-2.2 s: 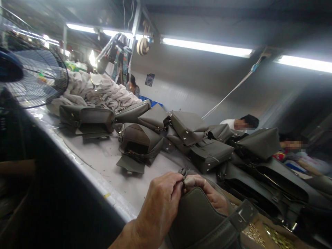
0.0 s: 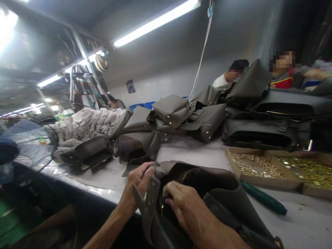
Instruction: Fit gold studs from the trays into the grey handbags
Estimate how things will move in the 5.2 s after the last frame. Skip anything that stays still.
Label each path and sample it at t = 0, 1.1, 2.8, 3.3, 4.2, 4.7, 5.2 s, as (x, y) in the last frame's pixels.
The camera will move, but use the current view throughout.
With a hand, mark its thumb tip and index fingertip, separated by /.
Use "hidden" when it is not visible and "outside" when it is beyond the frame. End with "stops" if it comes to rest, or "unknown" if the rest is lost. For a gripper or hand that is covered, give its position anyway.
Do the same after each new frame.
grey leather handbag: (202, 207) (188, 197) (200, 205) (207, 208) (200, 200) (215, 208) (216, 222)
green-handled offset screwdriver: (261, 197) (261, 197) (261, 197) (261, 197) (261, 197) (261, 197) (254, 190)
left hand: (154, 166)/(157, 164) (154, 172)/(160, 176) (161, 177)/(158, 171) (163, 173)/(160, 168) (177, 160)/(177, 162) (187, 158)/(186, 161) (192, 169)/(186, 174)
right hand: (168, 200)/(162, 203) (163, 179)/(161, 183) (166, 177)/(167, 178) (155, 220)/(144, 202) (144, 231)/(141, 209) (265, 177)/(251, 173) (262, 197)/(248, 185)

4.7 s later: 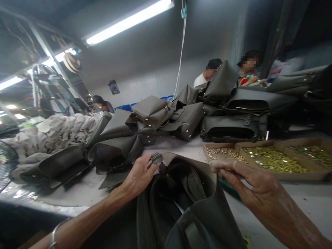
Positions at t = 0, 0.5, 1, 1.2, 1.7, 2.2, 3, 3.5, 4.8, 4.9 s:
grey leather handbag: (184, 207) (185, 221) (189, 224) (181, 224) (182, 217) (175, 213) (167, 213) (167, 213) (164, 212) (164, 213)
green-handled offset screwdriver: (229, 188) (223, 182) (247, 193) (200, 199) (189, 201) (179, 203) (173, 200) (174, 200) (164, 188) (164, 187)
left hand: (160, 160)/(159, 164) (164, 172)/(159, 177) (168, 171)/(167, 170) (168, 172)/(168, 173) (170, 174)/(169, 173) (152, 175)/(150, 167) (149, 177)/(146, 171) (151, 178)/(149, 172) stops
right hand: (218, 173)/(209, 171) (229, 187)/(219, 177) (240, 190)/(232, 175) (202, 199)/(186, 179) (200, 204)/(184, 183) (182, 213)/(170, 189) (189, 217)/(174, 194) (178, 203)/(165, 188) (166, 201)/(160, 186) (167, 201)/(160, 186)

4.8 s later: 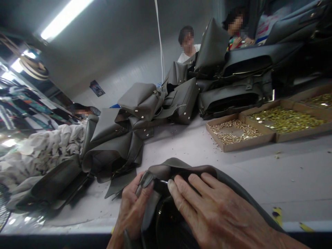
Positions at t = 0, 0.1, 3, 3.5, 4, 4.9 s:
grey leather handbag: (182, 211) (182, 211) (176, 207) (177, 207) (176, 203) (172, 220)
green-handled offset screwdriver: (175, 185) (175, 184) (174, 191) (175, 182) (174, 178) (171, 211)
left hand: (156, 177)/(155, 168) (155, 177)/(155, 168) (142, 169)/(148, 164) (146, 169)/(151, 165) (150, 174)/(152, 168) (130, 187)/(134, 189)
right hand: (181, 200)/(169, 184) (183, 200)/(169, 183) (183, 194)/(164, 177) (183, 190)/(164, 177) (177, 189)/(159, 174) (180, 214)/(159, 199)

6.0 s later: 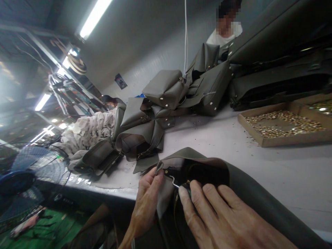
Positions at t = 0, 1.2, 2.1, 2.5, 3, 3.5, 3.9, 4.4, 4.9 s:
grey leather handbag: (207, 204) (207, 207) (205, 202) (207, 199) (207, 204) (207, 201) (207, 201) (211, 210) (206, 213)
green-handled offset screwdriver: hidden (199, 190) (186, 187) (194, 186) (205, 189) (205, 186) (205, 183) (200, 182) (204, 186)
left hand: (166, 167)/(171, 163) (168, 164)/(173, 169) (166, 160)/(172, 172) (174, 165)/(175, 165) (176, 162)/(178, 159) (177, 162)/(179, 159) (178, 162)/(180, 161) (176, 162)/(177, 161) (170, 162)/(175, 161)

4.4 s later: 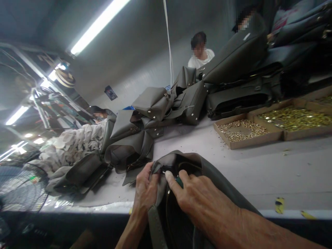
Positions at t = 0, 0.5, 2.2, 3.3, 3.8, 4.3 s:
grey leather handbag: (189, 204) (185, 207) (184, 196) (185, 195) (183, 197) (183, 189)
green-handled offset screwdriver: (179, 181) (183, 184) hidden (191, 162) (183, 168) (189, 163)
left hand: (160, 166)/(162, 166) (154, 167)/(160, 166) (165, 161)/(164, 162) (164, 160)/(161, 160) (163, 162)/(160, 161) (164, 160)/(159, 159)

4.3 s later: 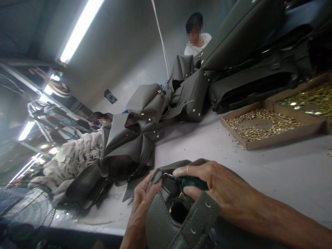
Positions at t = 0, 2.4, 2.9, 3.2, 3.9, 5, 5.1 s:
grey leather handbag: (189, 216) (191, 210) (190, 211) (191, 213) (196, 222) (205, 228) (205, 229)
green-handled offset screwdriver: (193, 184) (191, 192) (191, 191) (187, 188) (197, 205) (201, 218) (202, 219)
left hand: (162, 178)/(158, 172) (157, 182)/(154, 177) (157, 179)/(157, 175) (156, 183)/(154, 177) (166, 183)/(168, 179) (164, 185)/(170, 179) (162, 187)/(169, 178)
right hand: (188, 188)/(173, 185) (185, 194)/(175, 198) (182, 195)/(170, 189) (187, 198)/(168, 184) (197, 204)/(176, 189) (208, 220)/(183, 201) (207, 218)/(184, 202)

